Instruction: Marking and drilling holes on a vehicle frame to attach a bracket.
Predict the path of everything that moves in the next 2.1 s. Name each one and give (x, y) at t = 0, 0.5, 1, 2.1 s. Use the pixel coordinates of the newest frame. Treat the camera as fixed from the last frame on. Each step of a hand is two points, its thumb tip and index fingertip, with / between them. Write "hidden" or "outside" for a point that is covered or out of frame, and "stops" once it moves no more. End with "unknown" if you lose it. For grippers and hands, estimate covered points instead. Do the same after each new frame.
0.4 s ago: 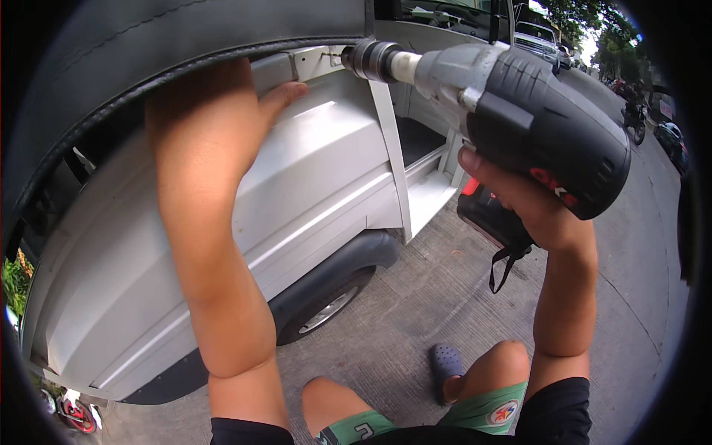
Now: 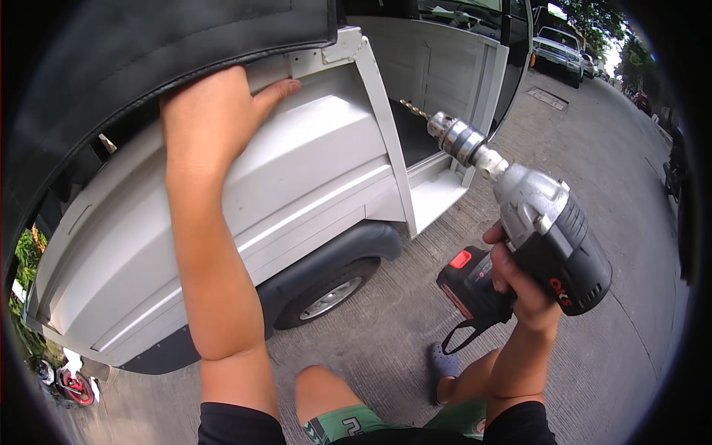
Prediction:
cordless power drill: (536, 230) (532, 235) (496, 228) (307, 45)
black vinyl canopy cover: (150, 44) (128, 47) (112, 56) hidden
left hand: (301, 87)/(228, 95) (279, 39)/(218, 100) (236, 56)/(206, 96) (165, 291)/(146, 288)
right hand: (494, 248)/(500, 216) (498, 251)/(503, 223) (464, 252)/(470, 220) (343, 65)/(305, 39)

